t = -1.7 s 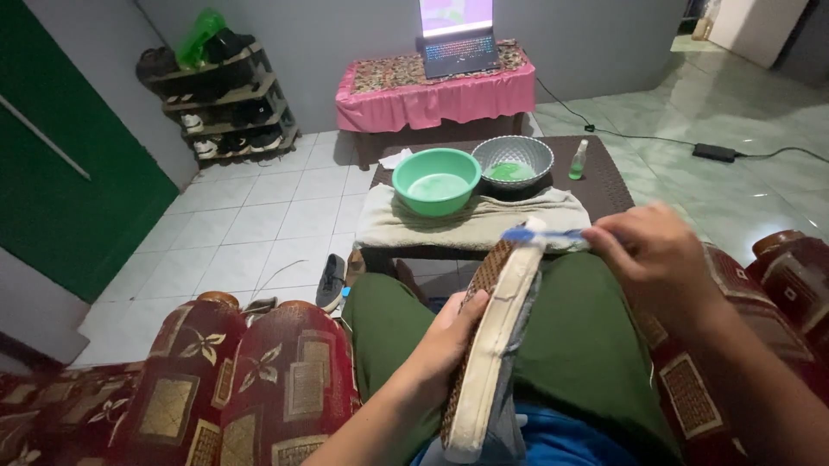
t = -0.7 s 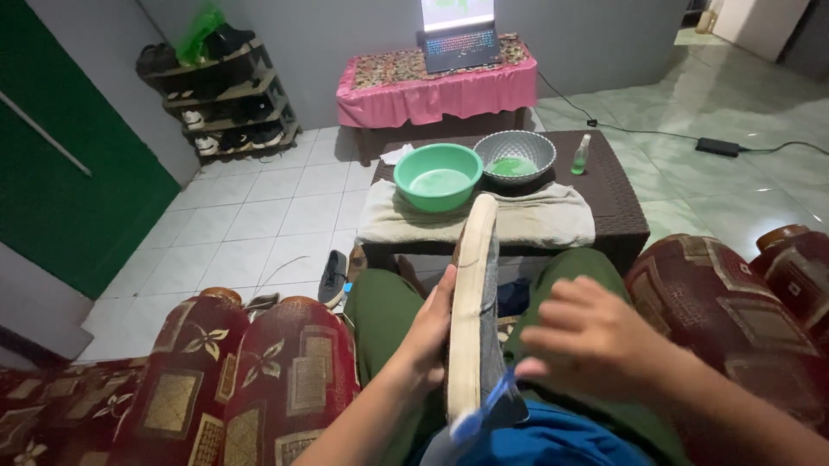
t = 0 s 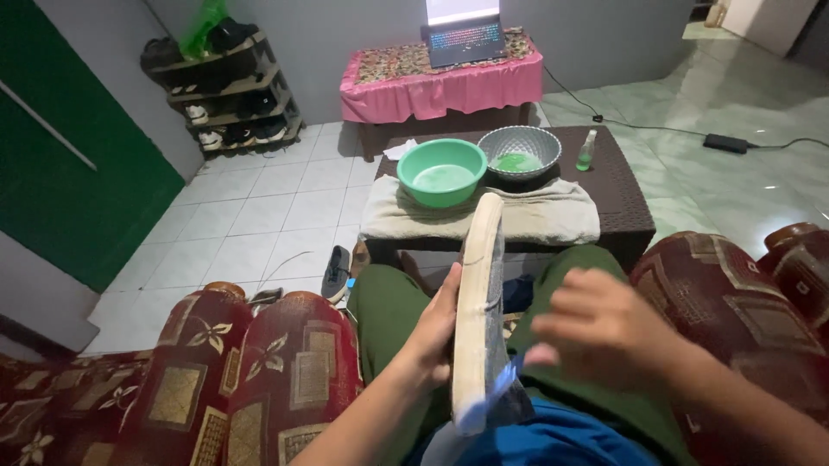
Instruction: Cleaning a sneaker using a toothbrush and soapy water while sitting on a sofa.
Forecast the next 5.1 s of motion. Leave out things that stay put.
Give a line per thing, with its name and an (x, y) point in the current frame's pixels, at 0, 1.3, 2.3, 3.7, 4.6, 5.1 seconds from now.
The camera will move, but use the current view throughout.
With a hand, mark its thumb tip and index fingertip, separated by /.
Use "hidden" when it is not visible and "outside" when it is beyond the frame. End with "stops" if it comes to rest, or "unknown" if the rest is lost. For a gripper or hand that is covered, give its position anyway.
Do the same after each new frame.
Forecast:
grey lace-up sneaker: (482, 317) (491, 327) (470, 318) (453, 292) (458, 299) (439, 283)
blue toothbrush: (506, 378) (494, 398) (565, 243) (550, 244) (526, 226) (525, 218)
left hand: (457, 265)/(492, 282) (486, 277)/(490, 284) (462, 271)/(472, 274) (440, 277)/(472, 285) (449, 271)/(477, 269) (417, 263)/(425, 249)
right hand: (523, 356)/(545, 334) (511, 369)/(530, 353) (585, 248)/(604, 243) (568, 250)/(572, 246) (561, 253)/(538, 221) (579, 253)/(554, 224)

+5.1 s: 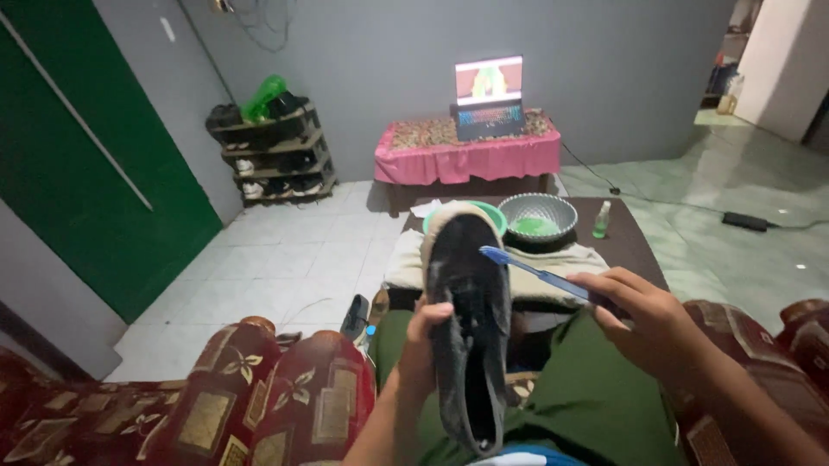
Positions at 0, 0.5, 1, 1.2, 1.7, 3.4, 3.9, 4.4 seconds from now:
grey lace-up sneaker: (468, 330) (481, 337) (485, 338) (506, 350) (525, 360) (568, 351) (567, 353) (563, 321)
blue toothbrush: (547, 277) (537, 284) (564, 301) (555, 287) (504, 332) (543, 303) (540, 302) (548, 293)
left hand: (449, 310)/(456, 298) (458, 316)/(486, 313) (459, 306)/(477, 321) (480, 317)/(512, 326) (499, 334)/(526, 338) unknown
right hand: (597, 312)/(573, 283) (587, 319)/(565, 289) (643, 341)/(596, 304) (615, 331)/(577, 291) (540, 383)/(549, 371) (578, 330)/(586, 332) (577, 331)/(588, 333) (580, 319)/(601, 334)

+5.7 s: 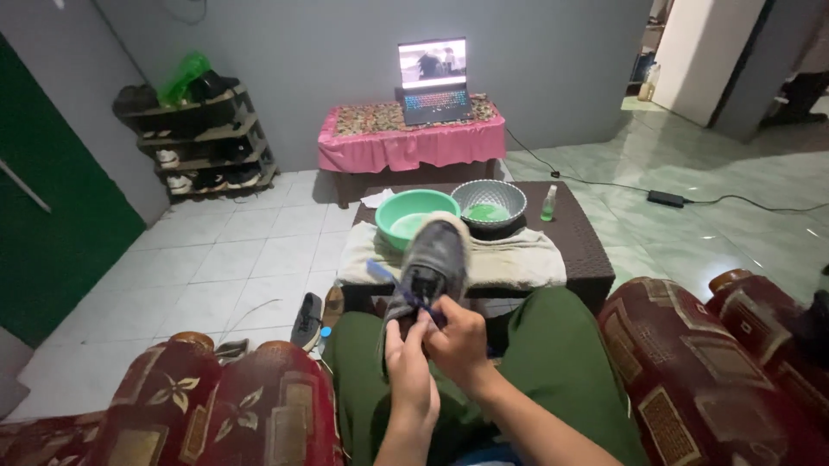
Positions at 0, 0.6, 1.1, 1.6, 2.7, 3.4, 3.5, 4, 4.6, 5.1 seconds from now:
grey lace-up sneaker: (427, 285) (438, 284) (450, 289) (442, 302) (425, 326) (424, 329) (446, 339) (431, 332) (447, 340) (437, 339)
blue toothbrush: (407, 293) (420, 317) (442, 289) (427, 327) (504, 302) (482, 319) (487, 302) (486, 321) (494, 315) (501, 322)
left hand: (421, 319)/(403, 317) (426, 327)/(431, 343) (446, 344)/(431, 328) (436, 385)/(409, 283) (403, 345)/(374, 269) (405, 340)/(379, 278) (425, 344)/(399, 281) (417, 344)/(392, 277) (426, 344)/(411, 280) (415, 342)/(401, 278)
right hand: (424, 315)/(438, 329) (438, 326)/(443, 332) (454, 304)/(460, 320) (442, 324)/(451, 337) (545, 330)/(531, 300) (524, 371)/(502, 327) (525, 356)/(507, 310) (528, 378)/(502, 326) (535, 376)/(513, 322) (558, 385)/(523, 331)

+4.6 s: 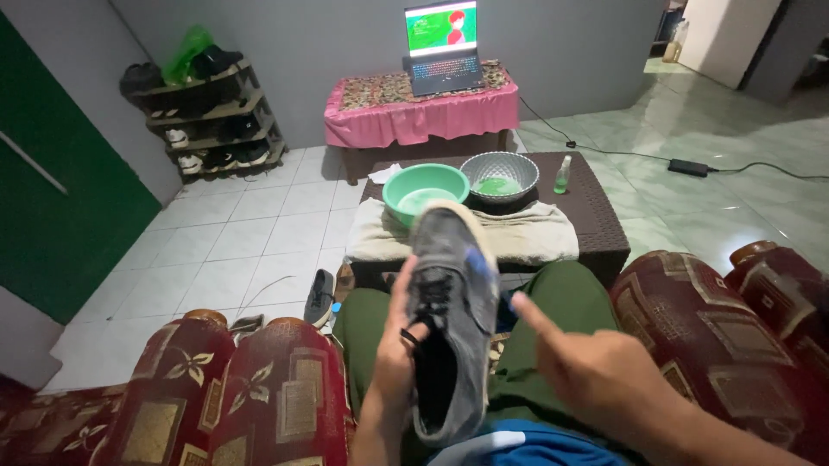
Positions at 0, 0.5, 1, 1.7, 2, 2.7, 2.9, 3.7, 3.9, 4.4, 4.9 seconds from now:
grey lace-up sneaker: (453, 320) (444, 318) (446, 320) (480, 334) (466, 327) (489, 335) (475, 330) (485, 343) (485, 345) (472, 340) (479, 344)
blue toothbrush: (504, 293) (510, 300) (504, 321) (526, 297) (548, 283) (538, 266) (572, 260) (540, 272) (553, 260) (534, 289) (542, 267)
left hand: (432, 325)/(417, 258) (420, 321)/(407, 256) (425, 322)/(407, 258) (459, 342)/(449, 268) (447, 344)/(436, 265) (468, 349)/(452, 272) (457, 346)/(441, 268) (471, 350)/(456, 277) (471, 350)/(459, 278) (446, 357)/(444, 273) (452, 362)/(447, 276)
right hand: (545, 355)/(523, 300) (569, 364)/(534, 310) (562, 379)/(523, 323) (575, 341)/(534, 299) (621, 320)/(566, 284) (614, 303)/(563, 269) (653, 311)/(594, 265) (619, 294)/(559, 269) (635, 292)/(569, 267) (612, 307)/(553, 289) (606, 300)/(556, 279)

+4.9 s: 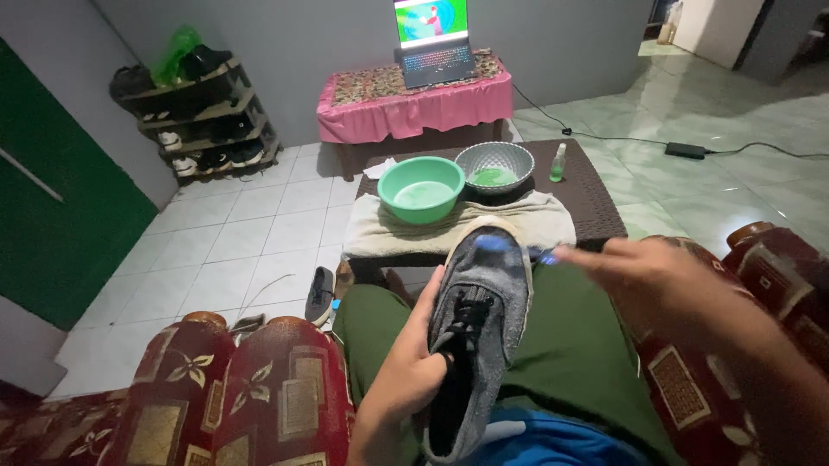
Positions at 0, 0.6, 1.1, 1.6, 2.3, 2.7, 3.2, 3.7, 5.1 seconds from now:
grey lace-up sneaker: (477, 334) (473, 328) (436, 303) (426, 300) (408, 291) (413, 299) (427, 311) (449, 319) (426, 311)
blue toothbrush: (539, 255) (540, 252) (483, 296) (467, 297) (483, 306) (500, 313) (502, 337) (507, 310) (502, 366)
left hand: (450, 354)/(443, 267) (457, 337)/(421, 261) (418, 310)/(379, 262) (412, 314)/(362, 273) (397, 319)/(342, 262) (405, 287)/(350, 256) (414, 324)/(372, 259) (435, 331)/(403, 251) (416, 302)/(389, 258)
right hand: (604, 286)/(553, 267) (608, 273)/(555, 259) (540, 329)/(507, 296) (520, 341)/(489, 302) (553, 339)/(505, 308) (556, 327)/(526, 296) (528, 332)/(538, 338) (530, 323)/(541, 318) (523, 345)/(551, 338)

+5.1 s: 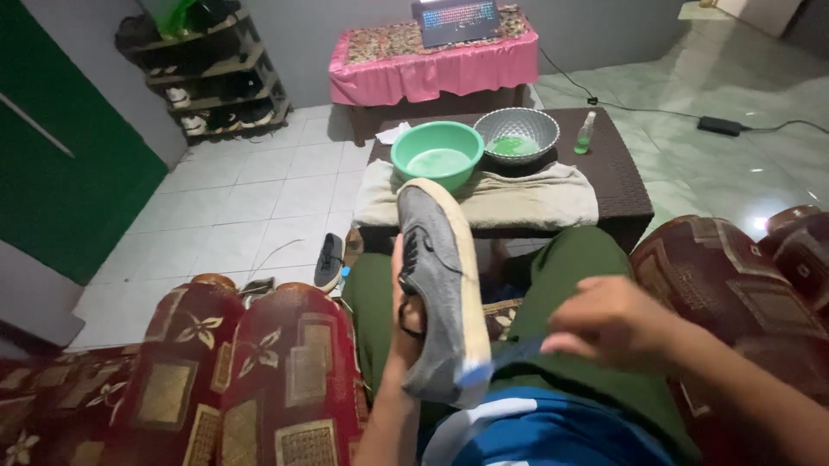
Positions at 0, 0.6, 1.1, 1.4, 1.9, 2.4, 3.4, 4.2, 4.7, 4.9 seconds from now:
grey lace-up sneaker: (440, 293) (371, 197) (399, 208) (409, 186) (401, 176) (396, 169) (396, 175) (377, 180) (371, 179) (366, 182)
blue toothbrush: (518, 353) (470, 174) (468, 191) (467, 143) (448, 204) (450, 219) (454, 205) (447, 218) (427, 232) (427, 254)
left hand: (430, 283)/(402, 234) (414, 208)/(392, 186) (410, 179)/(385, 166) (408, 178)/(381, 164) (402, 172)/(375, 160) (404, 169)/(371, 153) (403, 181)/(364, 152) (374, 180)/(340, 170) (362, 170)/(328, 176) (359, 170)/(325, 178)
right hand: (543, 334)/(572, 328) (483, 184)/(476, 174) (479, 188)/(478, 189) (481, 149)/(478, 152) (460, 192)/(462, 196) (462, 207)/(463, 210) (465, 205)/(469, 212) (458, 219)/(465, 228) (437, 240)/(446, 255) (437, 261)/(440, 278)

